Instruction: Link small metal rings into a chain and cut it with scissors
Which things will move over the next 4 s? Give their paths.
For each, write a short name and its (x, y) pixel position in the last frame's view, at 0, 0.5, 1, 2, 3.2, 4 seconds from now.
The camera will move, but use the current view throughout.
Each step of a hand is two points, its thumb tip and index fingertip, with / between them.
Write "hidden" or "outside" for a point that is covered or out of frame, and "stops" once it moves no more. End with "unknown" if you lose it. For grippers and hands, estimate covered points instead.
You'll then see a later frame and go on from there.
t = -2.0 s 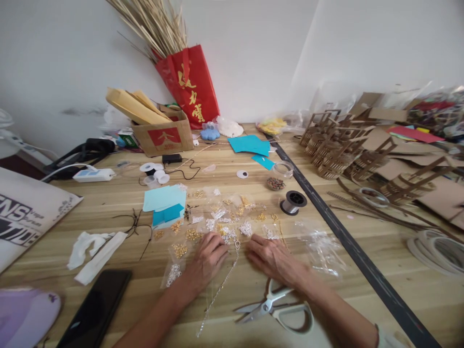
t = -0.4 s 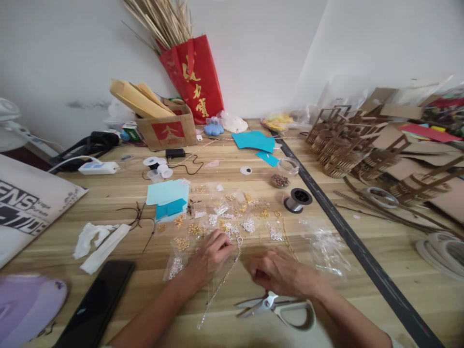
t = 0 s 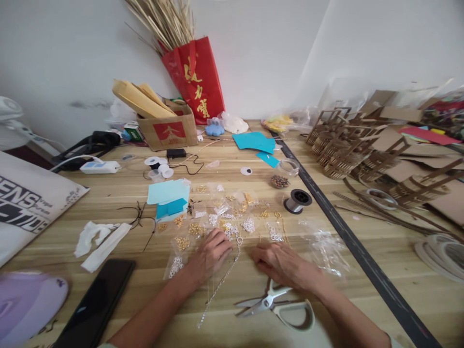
left hand: (230, 248)/(234, 250) (223, 247)/(227, 246) (218, 253)/(218, 252) (226, 251)/(217, 260) (221, 247)/(222, 252) (206, 246)/(206, 254)
right hand: (260, 261)/(261, 267) (256, 260)/(257, 267) (248, 261)/(250, 268) (242, 266)/(245, 272) (242, 266)/(245, 271) (248, 268)/(249, 272)

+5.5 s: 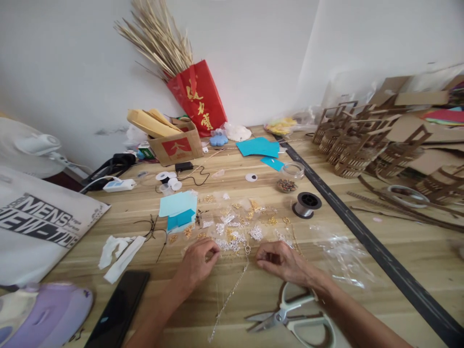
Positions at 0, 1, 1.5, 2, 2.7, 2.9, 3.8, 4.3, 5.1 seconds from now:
thin metal chain with ring clasp: (233, 292) (232, 290) (233, 289) (232, 292) (226, 303) (219, 316) (218, 319) (219, 317) (222, 311)
left hand: (216, 252)/(218, 257) (248, 251)/(247, 255) (244, 253)/(245, 257) (245, 252)/(248, 253) (249, 269)/(248, 274) (247, 276)/(247, 279) (245, 274)/(252, 275) (244, 274)/(251, 275) (246, 271)/(252, 270)
right hand: (259, 265)/(261, 268) (256, 248)/(255, 250) (255, 253)/(254, 256) (252, 251)/(252, 255) (254, 251)/(254, 257) (253, 256)/(249, 259) (254, 257)/(249, 261) (255, 255)/(250, 258) (256, 254)/(250, 256)

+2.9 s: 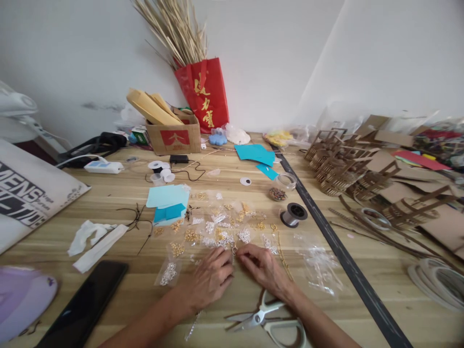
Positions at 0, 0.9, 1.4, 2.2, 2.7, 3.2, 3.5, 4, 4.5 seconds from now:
thin metal chain with ring clasp: (199, 314) (197, 316) (198, 314) (202, 308) (204, 305) (205, 303) (205, 303) (213, 293) (213, 292)
left hand: (232, 276)/(231, 279) (230, 274)/(237, 276) (230, 273)/(236, 275) (232, 271)/(237, 270) (232, 270)/(236, 269) (232, 270)/(237, 269) (232, 270)/(237, 268) (229, 262)/(236, 260) (234, 265)/(231, 271)
right hand: (241, 257)/(236, 260) (242, 258)/(236, 261) (242, 256)/(237, 259) (243, 255)/(237, 257) (244, 257)/(237, 257) (243, 258)/(237, 262) (241, 259)/(236, 264) (243, 258)/(236, 262) (238, 265)/(231, 269)

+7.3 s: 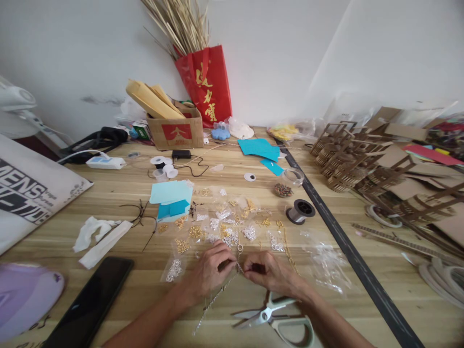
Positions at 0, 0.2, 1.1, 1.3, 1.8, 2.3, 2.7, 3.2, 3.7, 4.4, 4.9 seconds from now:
thin metal chain with ring clasp: (220, 292) (220, 291) (238, 265) (239, 267) (232, 276) (226, 281) (222, 286) stops
small gold metal ring: hidden hidden hidden hidden hidden hidden hidden hidden (246, 216) (260, 244) (253, 253)
left hand: (236, 260)/(237, 266) (236, 261)/(236, 267) (238, 260)/(241, 267) (238, 262)/(242, 271) (236, 266)/(233, 272) (235, 259)/(232, 267) (236, 265)/(231, 269) (236, 266)/(232, 270) (236, 263)/(231, 266) (233, 257)/(233, 259) (235, 261)/(234, 254)
right hand: (248, 275)/(249, 279) (248, 274)/(249, 279) (250, 273)/(251, 275) (248, 279)/(248, 280) (256, 267)/(253, 266) (279, 226)/(275, 229) (249, 222)/(248, 224) (240, 222)/(238, 225) (247, 217)/(245, 219) (255, 246)/(255, 254) (249, 256)/(249, 263)

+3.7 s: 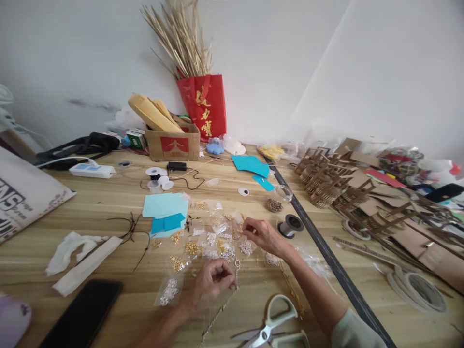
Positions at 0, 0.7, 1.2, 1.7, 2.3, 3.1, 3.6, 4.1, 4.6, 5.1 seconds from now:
small gold metal ring: (244, 230) (262, 259) (254, 268) (253, 264) (257, 267) hidden hidden hidden hidden hidden
left hand: (238, 279)/(232, 282) (236, 272)/(235, 275) (237, 277)/(235, 270) (238, 281)/(238, 268) (231, 264)/(233, 267) (229, 261)/(231, 269) (236, 268)/(236, 278) (236, 268)/(236, 280) (224, 254)/(233, 257) (227, 258)/(235, 261)
right hand: (246, 231)/(244, 234) (258, 260)/(257, 268) (250, 271)/(249, 279) (249, 266)/(248, 272) (255, 271)/(254, 276) (264, 273)/(263, 278) (241, 280)/(240, 266) (236, 271)/(235, 271) (235, 271)/(229, 271) (231, 284)/(222, 280)

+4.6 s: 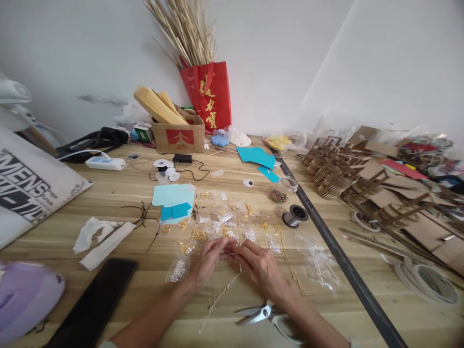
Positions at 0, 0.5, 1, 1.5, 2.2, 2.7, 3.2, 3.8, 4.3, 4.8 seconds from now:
left hand: (227, 239)/(236, 242) (230, 242)/(239, 246) (227, 238)/(238, 245) (229, 242)/(239, 245) (240, 257)/(236, 255) (238, 257)/(236, 260) (237, 254)/(235, 257) (234, 250)/(232, 254) (233, 253)/(234, 257) (234, 254)/(236, 258)
right hand: (238, 255)/(232, 255) (234, 266)/(226, 262) (240, 261)/(233, 260) (238, 259)/(233, 260) (236, 255)/(237, 259) (237, 255)/(236, 259) (239, 252)/(239, 258) (242, 254)/(241, 258) stops

